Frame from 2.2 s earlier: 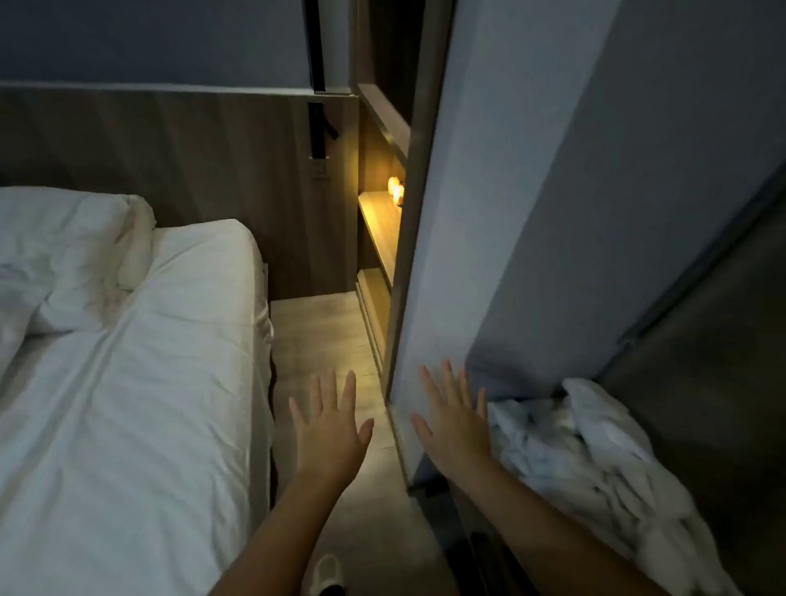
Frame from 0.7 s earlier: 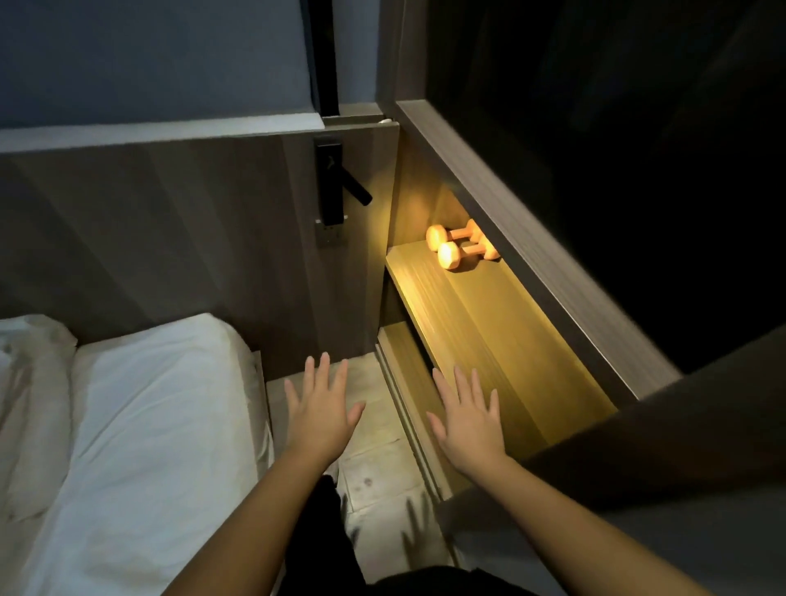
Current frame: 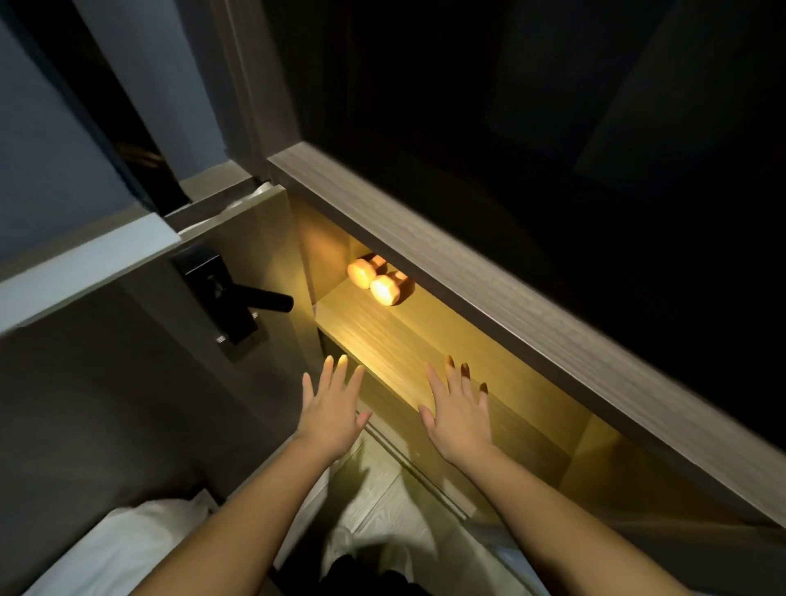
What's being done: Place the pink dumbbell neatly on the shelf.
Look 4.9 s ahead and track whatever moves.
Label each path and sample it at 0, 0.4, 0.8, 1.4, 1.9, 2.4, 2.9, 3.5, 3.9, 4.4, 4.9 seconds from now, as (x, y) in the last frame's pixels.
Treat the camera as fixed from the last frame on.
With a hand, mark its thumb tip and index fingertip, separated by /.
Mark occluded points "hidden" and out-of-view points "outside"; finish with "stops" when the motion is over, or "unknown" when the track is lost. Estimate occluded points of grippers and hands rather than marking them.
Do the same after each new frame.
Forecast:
pink dumbbell: (370, 267) (370, 267) (370, 267) (376, 265) (382, 264) (385, 273) (382, 262) stops
left hand: (370, 401)/(360, 359) (365, 370)/(360, 336) (360, 377)/(362, 348) (358, 290)/(366, 264) (364, 287)/(378, 266) (364, 300)/(382, 281) (362, 279)/(379, 259) (360, 276)/(376, 258) (362, 277)/(378, 254) (362, 276)/(373, 251) (380, 292)/(380, 269)
right hand: (422, 401)/(431, 358) (396, 376)/(405, 343) (384, 389)/(394, 361) (379, 306)/(388, 278) (386, 307)/(393, 280) (389, 314)/(397, 288) (389, 309)/(395, 282) (388, 308)/(396, 281) (389, 304)/(395, 278) (384, 299)/(393, 274) (401, 285)/(400, 279)

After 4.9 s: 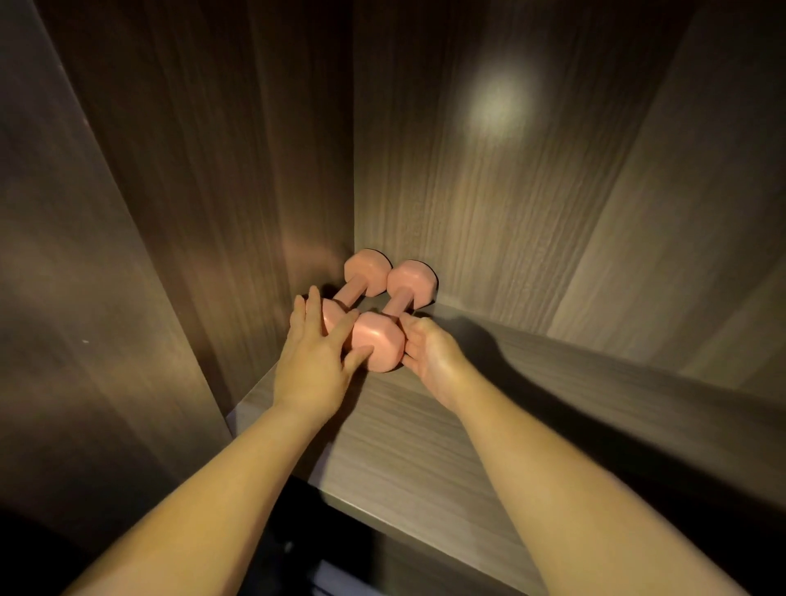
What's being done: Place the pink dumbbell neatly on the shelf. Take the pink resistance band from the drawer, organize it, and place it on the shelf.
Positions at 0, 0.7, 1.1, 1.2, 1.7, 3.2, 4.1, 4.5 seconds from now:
left hand: (367, 347)/(356, 304) (372, 341)/(322, 293) (363, 357)/(308, 302) (355, 377)/(298, 315) outside unknown
right hand: (403, 324)/(394, 319) (395, 319)/(394, 311) (409, 321)/(414, 301) (434, 340)/(441, 310) outside unknown

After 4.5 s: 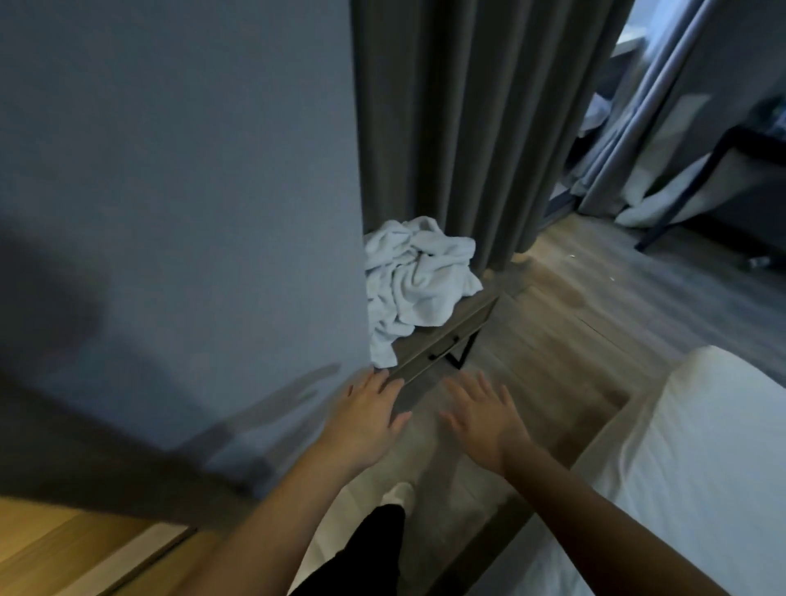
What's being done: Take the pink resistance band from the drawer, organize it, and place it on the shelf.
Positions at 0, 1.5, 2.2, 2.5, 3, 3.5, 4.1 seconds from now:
wooden drawer: (442, 349) (442, 349) (468, 370) (471, 377) (475, 385) (471, 391) (471, 391)
pink resistance band: hidden hidden (472, 329) (472, 329) (472, 329) (472, 329) (495, 346)
pink resistance band: hidden hidden (488, 317) (488, 317) (488, 317) (488, 317) (507, 346)
left hand: (408, 406)/(402, 372) (420, 369)/(418, 331) (434, 367)/(422, 325) (424, 373)/(420, 330) (414, 379)/(415, 334) (437, 359)/(437, 334) (483, 353)/(476, 354)
right hand: (441, 408)/(446, 372) (446, 369)/(440, 351) (474, 371)/(481, 382) (491, 386)/(492, 385) (505, 400)/(508, 401) (517, 384)/(532, 375) (502, 372)/(502, 372)

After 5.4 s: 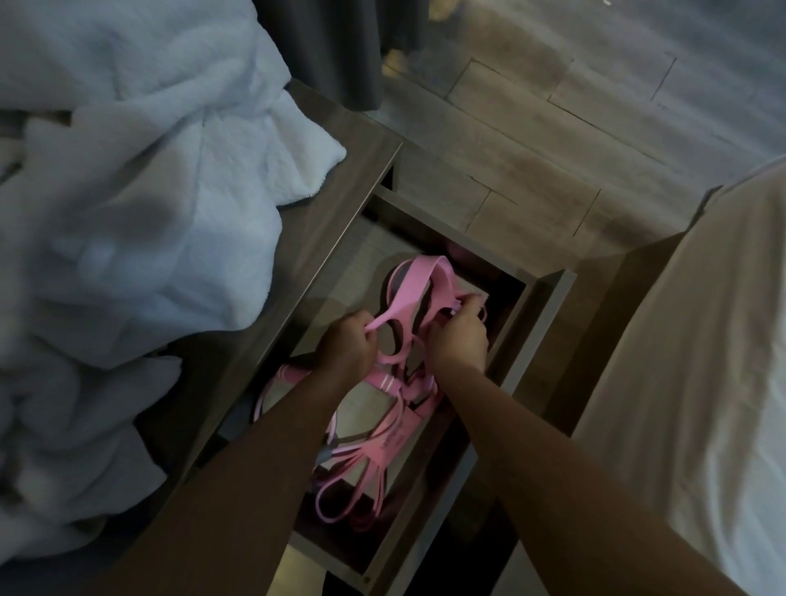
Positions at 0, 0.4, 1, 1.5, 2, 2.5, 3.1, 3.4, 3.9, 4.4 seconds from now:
right hand: (449, 318)/(463, 298) (444, 308)/(446, 305) (546, 515)/(503, 540) unknown

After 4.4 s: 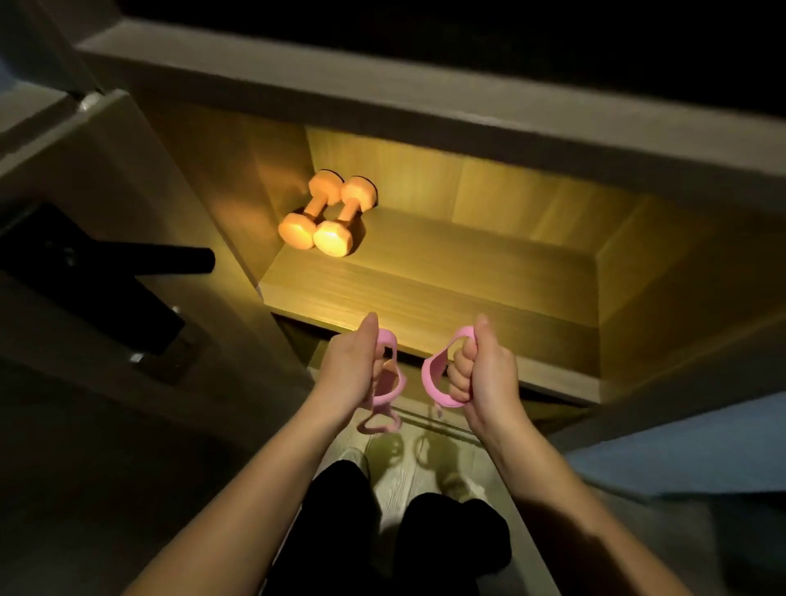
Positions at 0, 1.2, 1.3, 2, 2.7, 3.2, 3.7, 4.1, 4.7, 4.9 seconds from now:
pink resistance band: (384, 387) (373, 520) (379, 525) (367, 538) (365, 554) (369, 544) (386, 535) (390, 502) (430, 381) (423, 383)
pink resistance band: (438, 381) (405, 527) (409, 525) (378, 545) (374, 557) (374, 546) (389, 536) (393, 503) (432, 385) (426, 386)
left hand: (370, 312)/(379, 363) (385, 506)/(391, 492) (387, 512)/(395, 501) (380, 500)/(376, 501) (380, 511)/(382, 499) (382, 494)/(395, 490) (389, 462)/(399, 469) (416, 461)/(415, 434) (394, 417)/(391, 395) (383, 415)/(380, 390)
right hand: (477, 317)/(480, 363) (401, 505)/(398, 490) (403, 507)/(400, 472) (383, 533)/(386, 510) (406, 514)/(406, 488) (406, 511)/(409, 494) (422, 491)/(424, 471) (424, 450)/(427, 432) (551, 320)/(546, 311) (561, 331)/(558, 325)

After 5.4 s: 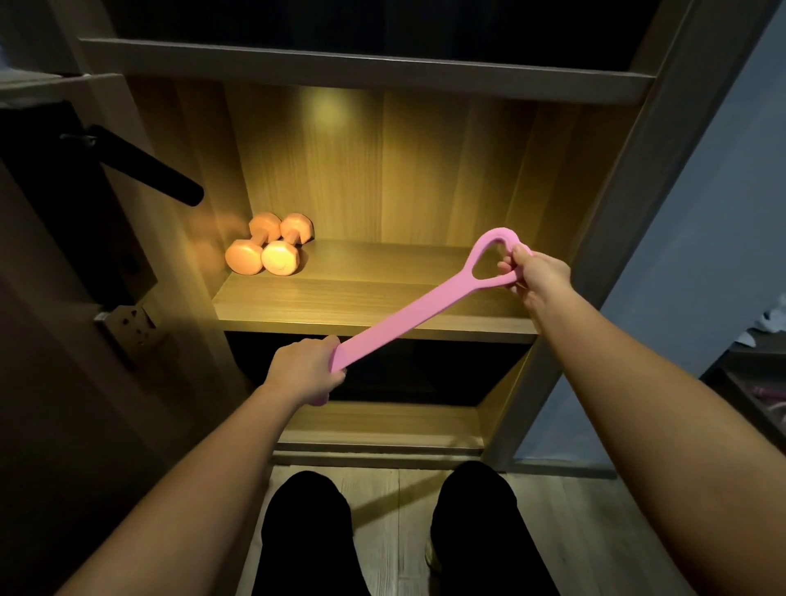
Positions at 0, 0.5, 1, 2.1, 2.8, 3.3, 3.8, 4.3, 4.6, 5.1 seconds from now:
pink resistance band: (403, 321) (408, 332) (403, 354) (405, 413) (388, 411) (375, 425) (370, 433) (385, 433) (389, 433) (377, 421)
pink resistance band: (405, 323) (410, 334) (405, 357) (408, 415) (397, 403) (384, 419) (379, 426) (391, 425) (396, 425) (383, 422)
left hand: (348, 368)/(337, 351) (296, 369)/(292, 366) (294, 370)/(292, 375) (359, 390)/(366, 393) (387, 400)/(392, 402) (380, 412)/(378, 414) (376, 420)/(375, 419) (381, 416)/(387, 414) (384, 410)/(391, 412) (384, 381)/(374, 349)
right hand: (508, 246)/(504, 252) (522, 281)/(518, 288) (521, 307)/(516, 312) (462, 350)/(460, 345) (401, 401)/(401, 386) (397, 427)/(392, 414) (389, 444)/(385, 419) (385, 452)/(388, 417) (390, 446)/(394, 414) (409, 382)/(404, 357)

